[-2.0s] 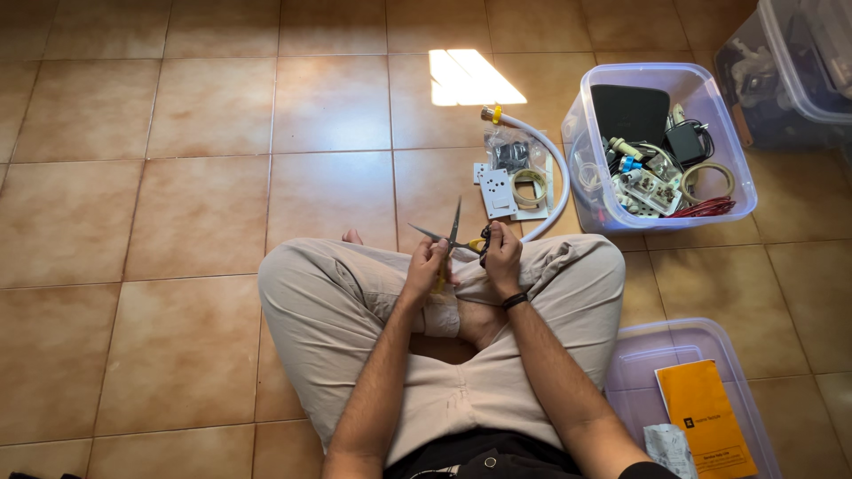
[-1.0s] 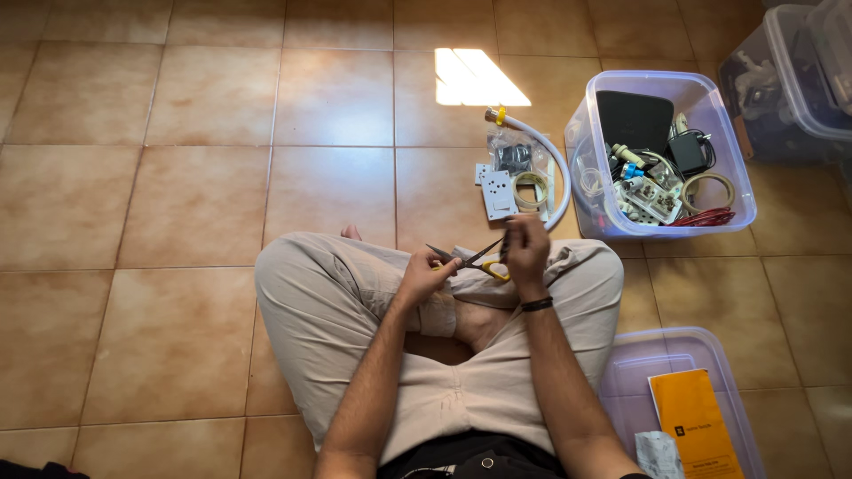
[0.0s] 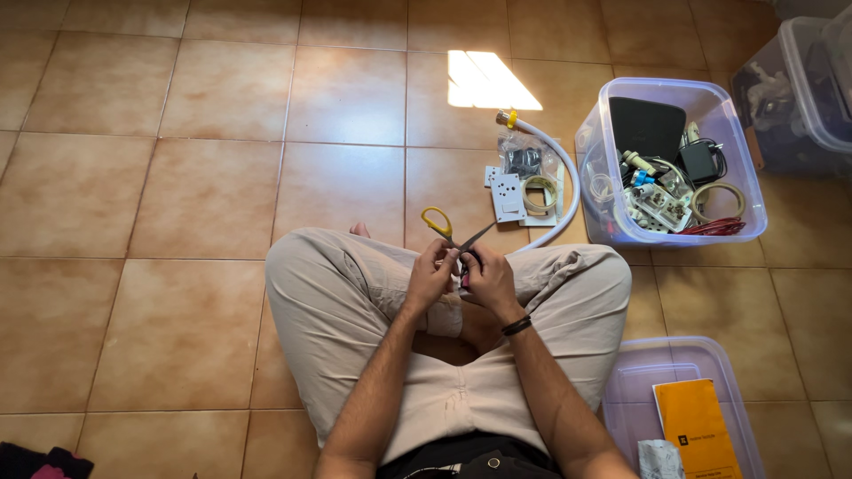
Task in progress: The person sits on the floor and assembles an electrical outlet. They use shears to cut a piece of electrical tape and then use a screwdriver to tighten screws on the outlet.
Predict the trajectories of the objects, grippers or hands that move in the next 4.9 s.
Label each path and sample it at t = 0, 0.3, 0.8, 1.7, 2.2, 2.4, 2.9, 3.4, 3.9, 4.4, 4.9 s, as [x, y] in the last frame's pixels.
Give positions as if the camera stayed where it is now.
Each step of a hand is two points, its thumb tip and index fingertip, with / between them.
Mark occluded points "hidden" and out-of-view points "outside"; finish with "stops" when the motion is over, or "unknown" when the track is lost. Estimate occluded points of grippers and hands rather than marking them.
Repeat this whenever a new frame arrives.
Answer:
yellow-handled scissors: [459, 250] [458, 258] [457, 258] [458, 262] [457, 260] [458, 265] [476, 253] [460, 262] stops
pink and black cloth: [466, 277] [470, 286] [466, 292] [467, 293] [511, 261] [477, 282] [485, 274] [476, 281] [478, 279] [466, 279] [468, 289]
left hand: [455, 254]/[455, 255] [460, 259]/[457, 261] [458, 258]/[452, 260] [459, 260]/[454, 263] [459, 261]/[453, 265] [465, 270]/[461, 275] [456, 256]/[472, 245] [450, 247]/[461, 256] [447, 246]/[458, 257] [449, 250]/[456, 259] [453, 252]/[455, 260]
right hand: [465, 254]/[465, 256] [466, 262]/[464, 264] [464, 267]/[465, 274] [463, 268]/[462, 278] [522, 241]/[518, 242] [476, 264]/[478, 261] [490, 243]/[489, 249] [477, 251]/[476, 253] [477, 247]/[483, 249] [468, 244]/[473, 245] [465, 266]/[466, 263]

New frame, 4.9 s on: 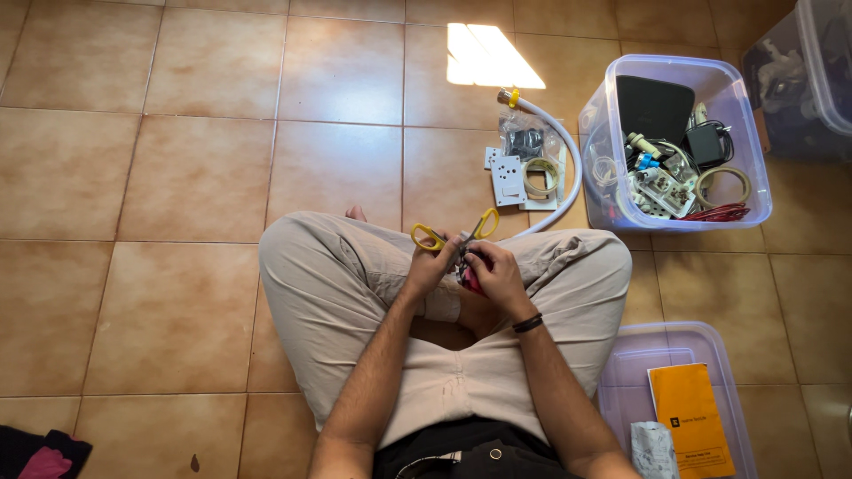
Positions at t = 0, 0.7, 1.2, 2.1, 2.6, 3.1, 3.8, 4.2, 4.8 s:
yellow-handled scissors: [459, 247] [456, 247] [464, 249] [450, 241] [464, 244] [474, 256] [473, 235] [467, 238] [474, 218]
pink and black cloth: [471, 277] [490, 290] [488, 288] [526, 264] [480, 245] [519, 214] [525, 245] [512, 253] [489, 269]
left hand: [457, 239]/[459, 247] [457, 241]/[452, 247] [464, 245]/[459, 249] [448, 238]/[447, 239] [463, 247]/[463, 245] [469, 258]/[471, 254] [438, 224]/[434, 228] [471, 243]/[466, 237] [466, 248]/[483, 237]
right hand: [469, 254]/[470, 250] [479, 263]/[477, 273] [476, 260]/[472, 269] [532, 233]/[527, 245] [480, 228]/[485, 229] [517, 203]/[521, 202] [518, 210]/[530, 201] [482, 230]/[479, 222] [485, 261]/[473, 251]

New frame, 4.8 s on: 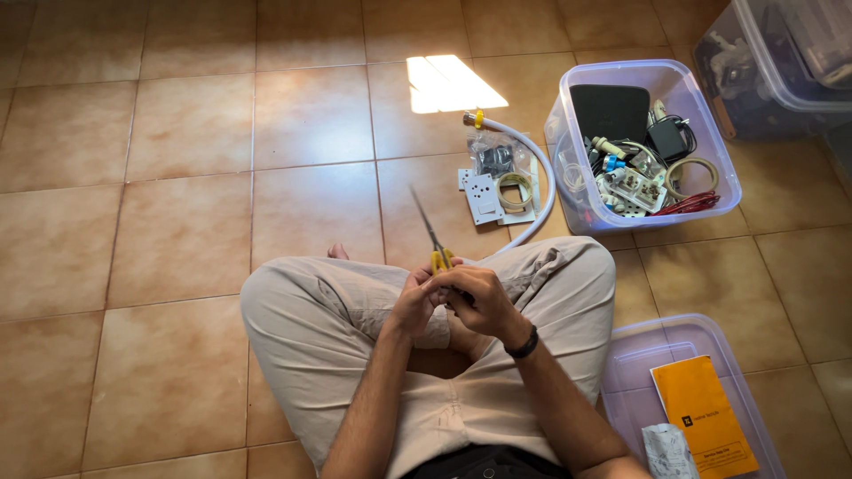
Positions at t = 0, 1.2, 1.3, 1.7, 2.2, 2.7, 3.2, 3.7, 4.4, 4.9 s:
yellow-handled scissors: [437, 247] [443, 193] [437, 193] [449, 208] [465, 216] [468, 226] [470, 234] stops
pink and black cloth: [453, 298] [539, 231] [538, 229] [534, 227] [528, 224] [523, 219] [523, 219] hidden hidden hidden
cream plastic pipe fitting: [608, 148] [608, 148] [608, 148] [608, 148] [608, 148] [608, 148] [608, 148] [608, 148] [604, 152] [591, 119]
left hand: [435, 277]/[452, 262] [457, 209]/[444, 210] [449, 207]/[434, 211] [455, 219]/[440, 219] [466, 234]/[459, 225] [471, 250]/[469, 240] [469, 225]/[471, 217] [579, 149]/[590, 139] [591, 152]/[603, 140] [583, 119]/[583, 113]
right hand: [450, 290]/[434, 284] [544, 205]/[544, 197] [543, 204]/[542, 199] [534, 204]/[534, 200] [525, 204]/[525, 200] [516, 209]/[523, 200] [507, 218]/[516, 209] [490, 217]/[489, 206] [486, 207]/[490, 208] [491, 207]/[495, 205]

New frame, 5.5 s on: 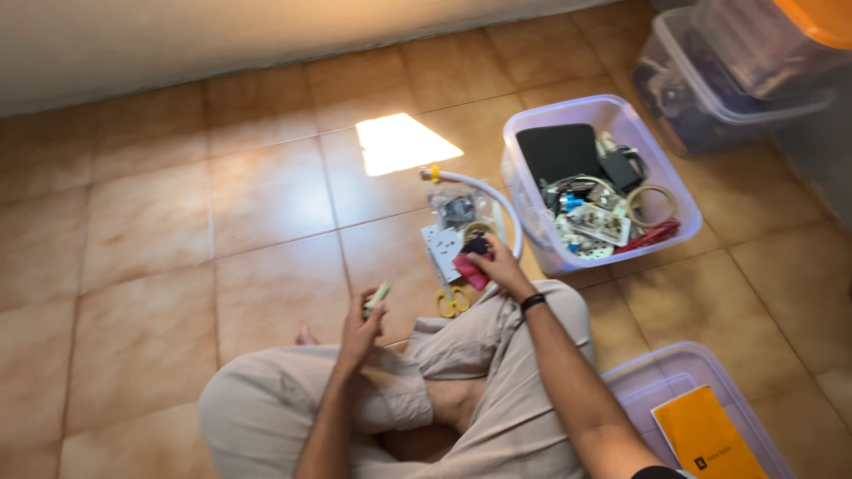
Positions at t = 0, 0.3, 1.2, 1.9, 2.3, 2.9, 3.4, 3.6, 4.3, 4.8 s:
pink and black cloth: [473, 262] [431, 290] [407, 300] [405, 305] [424, 307] [400, 308] [418, 295] [398, 307] [411, 294] [420, 293]
cream plastic pipe fitting: [377, 297] [403, 295] [394, 301] [397, 304] [410, 309] [400, 304] [410, 302] [397, 302] [401, 295] [400, 291]
left hand: [380, 304]/[378, 291] [399, 297]/[403, 290] [394, 293]/[401, 297] [398, 294]/[392, 301] [408, 299]/[400, 304] [391, 289]/[396, 316] [401, 296]/[404, 309] [385, 288]/[397, 312] [386, 284]/[399, 307] [386, 286]/[394, 292]
right hand: [467, 255]/[472, 239] [449, 272]/[431, 265] [401, 302]/[405, 290] [405, 308]/[404, 298] [422, 289]/[423, 304] [398, 309]/[399, 303] [419, 280]/[422, 292] [396, 308]/[397, 302] [406, 295]/[410, 287] [419, 278]/[415, 283]

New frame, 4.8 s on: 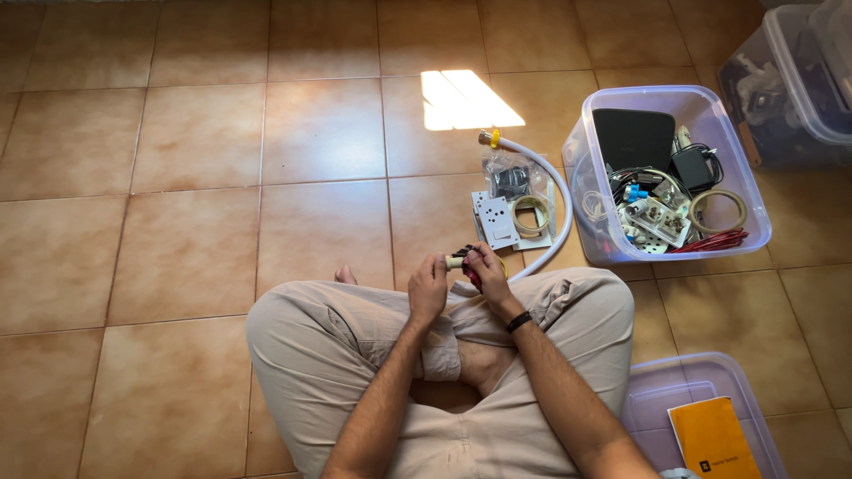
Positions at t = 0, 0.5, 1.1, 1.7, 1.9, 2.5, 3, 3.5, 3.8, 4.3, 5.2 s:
left hand: [441, 255]/[445, 263] [440, 257]/[439, 269] [445, 260]/[442, 263] [434, 254]/[438, 266] [432, 256]/[435, 265] [451, 260]/[450, 255] [448, 260]/[447, 254] [451, 261]/[449, 253] [447, 260]/[441, 246] [449, 262]/[447, 254] [445, 260]/[451, 270]

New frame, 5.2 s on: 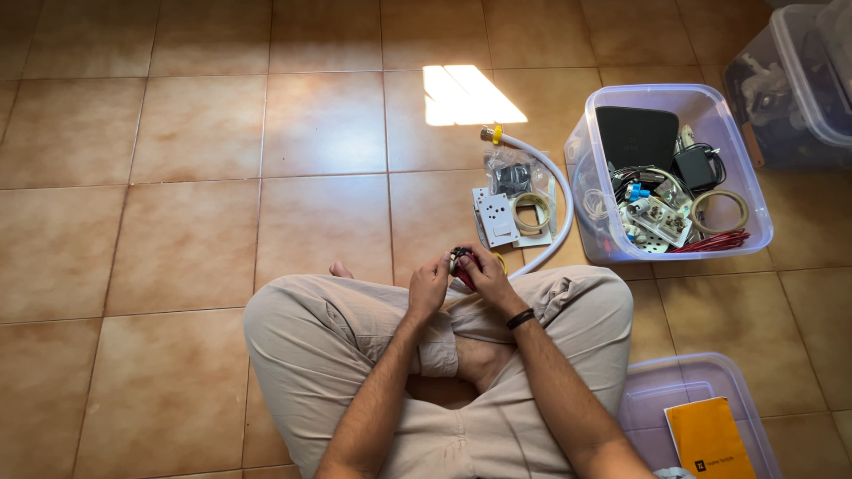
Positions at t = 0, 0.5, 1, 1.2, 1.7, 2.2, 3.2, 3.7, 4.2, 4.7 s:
pink and black cloth: [463, 267] [470, 266] [465, 265] [467, 265] [470, 264] [464, 261] [470, 260] [467, 256] [466, 259] [485, 259]
left hand: [445, 255]/[450, 264] [466, 268]/[457, 271] [446, 256]/[454, 276] [457, 267]/[452, 269] [450, 255]/[454, 276] [453, 266]/[451, 258] [456, 265]/[454, 283] [461, 270]/[453, 271] [462, 268]/[455, 278] [453, 262]/[449, 254]
right hand: [463, 256]/[459, 248] [473, 248]/[473, 261] [467, 255]/[465, 253] [469, 250]/[469, 256] [469, 249]/[466, 248] [464, 253]/[461, 242] [473, 246]/[470, 254] [467, 248]/[467, 251] [471, 247]/[466, 251] [491, 235]/[489, 233]

